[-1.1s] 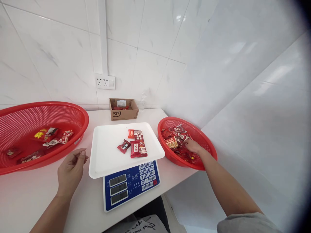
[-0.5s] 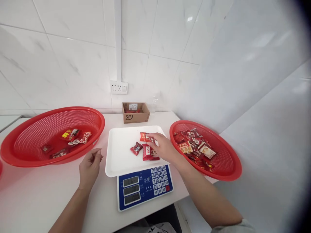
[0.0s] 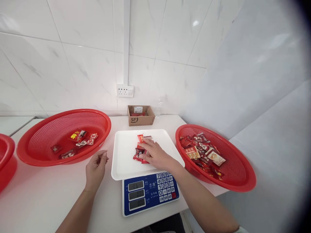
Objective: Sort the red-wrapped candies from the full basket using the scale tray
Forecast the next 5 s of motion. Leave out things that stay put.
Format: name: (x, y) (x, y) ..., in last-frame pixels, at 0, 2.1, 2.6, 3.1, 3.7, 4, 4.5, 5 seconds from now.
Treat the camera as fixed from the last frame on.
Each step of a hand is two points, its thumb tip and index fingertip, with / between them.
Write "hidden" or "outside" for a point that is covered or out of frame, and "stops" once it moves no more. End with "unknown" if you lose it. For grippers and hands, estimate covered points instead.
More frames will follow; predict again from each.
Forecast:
red plastic basket: (65, 137) outside outside stops
small dark red and black candy: (138, 155) (138, 155) (138, 155) (138, 155) (141, 151) (142, 150) (105, 146) (71, 142)
red candy with white label: (151, 155) (151, 155) (151, 155) (151, 155) (151, 155) (151, 155) (151, 155) (150, 146)
small red candy with gold print: (141, 147) (141, 147) (141, 147) (141, 147) (142, 145) (143, 145) (121, 142) (93, 140)
left hand: (106, 154)/(107, 152) (20, 145)/(21, 135) (33, 166)/(49, 141) (97, 143)/(99, 139) (152, 158)/(149, 143) (149, 156)/(145, 143) (114, 126)/(111, 124) (165, 161)/(160, 145)

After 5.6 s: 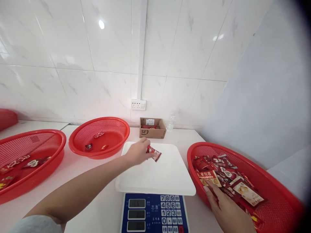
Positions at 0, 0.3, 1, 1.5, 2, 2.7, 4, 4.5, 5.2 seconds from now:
long dark red candy packet: (155, 154) (117, 132) (103, 145) stops
gold and red snack packet: (209, 179) (209, 179) (207, 178) (211, 170) (207, 166) (149, 157) (157, 157) stops
dark red packet with flower print: hidden hidden hidden hidden hidden (148, 162) (152, 171) stops
dark red candy packet: hidden hidden hidden hidden hidden hidden hidden (216, 182) (159, 169)
left hand: (155, 154)/(148, 149) (117, 131)/(113, 132) (110, 160)/(111, 157) (110, 160)/(111, 158) (110, 160)/(111, 159) (109, 160)/(111, 159) (111, 160)/(111, 159) (109, 157)/(110, 158) (155, 158)/(154, 151)
right hand: (208, 189)/(206, 182) (207, 190)/(205, 182) (208, 194)/(204, 170) (220, 180)/(209, 170) (212, 172)/(208, 167) (151, 164)/(152, 154) (217, 192)/(215, 180) (212, 181)/(212, 178) (155, 175)/(150, 160)

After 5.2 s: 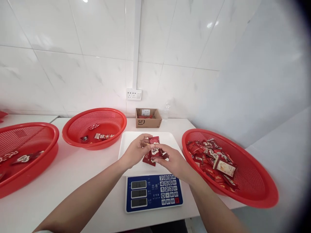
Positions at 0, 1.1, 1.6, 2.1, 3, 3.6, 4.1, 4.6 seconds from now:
dark red candy packet: (153, 140) (145, 146) stops
dark red candy packet: (159, 153) (164, 149) (169, 156) stops
red packet with white circle: hidden hidden hidden hidden (184, 144) (153, 166) (126, 156) (131, 161)
left hand: (155, 144)/(153, 138) (152, 155)/(151, 141) (150, 166)/(153, 151) (151, 163)/(152, 150) (149, 162)/(150, 149) (152, 162)/(146, 172) (126, 150)/(128, 149) (130, 155)/(130, 151)
right hand: (156, 158)/(151, 146) (157, 159)/(155, 149) (190, 147)/(184, 140) (195, 156)/(195, 154) (188, 140)/(187, 140) (157, 157)/(155, 156) (197, 152)/(193, 149) (200, 152)/(202, 151)

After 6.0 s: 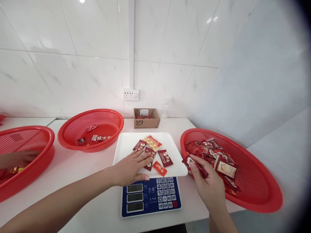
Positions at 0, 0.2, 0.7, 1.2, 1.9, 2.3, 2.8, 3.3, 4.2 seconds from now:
gold and red snack packet: (153, 143) (153, 143) (153, 143) (153, 143) (153, 143) (153, 143) (153, 143) (153, 143) (144, 138)
dark red candy packet: (140, 146) (140, 146) (142, 144) (138, 140) (136, 144) (137, 145) (133, 147) stops
red packet with white circle: (194, 165) (203, 165) (206, 164) (202, 164) (201, 163) (193, 155) (192, 157) stops
bright orange-red candy packet: (160, 168) (160, 168) (160, 168) (160, 168) (160, 168) (160, 168) (160, 168) (160, 162) (155, 159)
left hand: (150, 179)/(154, 159) (146, 179)/(150, 160) (144, 147)/(145, 139) (140, 145)/(141, 137) (140, 143)/(137, 139) (138, 146)/(140, 145) (151, 165)/(155, 159) (160, 162)/(162, 160) (161, 157)/(158, 145)
right hand: (191, 163)/(189, 157) (200, 161)/(199, 156) (203, 159)/(202, 155) (201, 160)/(200, 156) (199, 161)/(198, 156) (190, 154)/(188, 148) (191, 154)/(189, 149) stops

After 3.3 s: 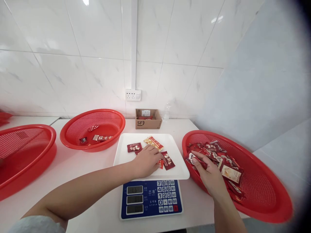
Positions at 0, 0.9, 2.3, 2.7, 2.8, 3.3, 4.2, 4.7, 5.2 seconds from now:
red plastic basket: (20, 159) (20, 159) outside (5, 212) (17, 210) (45, 183) (91, 127) stops
red plastic basket: (93, 129) (93, 129) (93, 129) (82, 131) (71, 130) (10, 136) (18, 136) (17, 137) (20, 135)
small dark red and black candy: (83, 140) (83, 140) hidden (73, 143) hidden hidden hidden hidden hidden
long dark red candy packet: (98, 138) (98, 138) (98, 138) (89, 140) (81, 138) (64, 138) (26, 140) (29, 138) (34, 136)
small orange-red candy: (109, 137) (109, 137) (109, 137) (100, 137) (92, 135) hidden hidden hidden hidden
gold and red snack packet: (154, 143) (146, 139) (149, 144) stops
bright orange-red candy packet: (161, 164) (154, 160) stops
left hand: (162, 164)/(163, 162) (162, 159)/(159, 146) (66, 156)/(87, 141) (65, 159)/(70, 152) (64, 159)/(64, 151) (55, 142)/(47, 137) (70, 132)/(66, 128) (53, 142)/(47, 142) (41, 144)/(41, 147)

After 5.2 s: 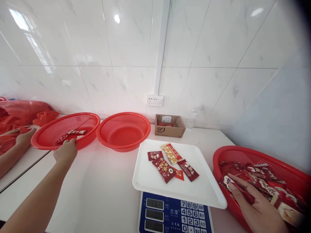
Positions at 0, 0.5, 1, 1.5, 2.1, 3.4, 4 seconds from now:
red plastic basket: (66, 131) (62, 133) stops
long dark red candy packet: (74, 133) (69, 135) stops
gold and red snack packet: (172, 153) (172, 153) (172, 153) (172, 153) (172, 153) (174, 154) (130, 137)
dark red candy packet: (155, 155) (155, 155) (155, 155) (156, 155) hidden (118, 138) (118, 138)
left hand: (78, 140)/(77, 142) (80, 140)/(79, 137) (121, 147)/(125, 144) (150, 161)/(160, 154) (143, 138)/(146, 132) (171, 156)/(176, 152) (176, 169)/(178, 156)

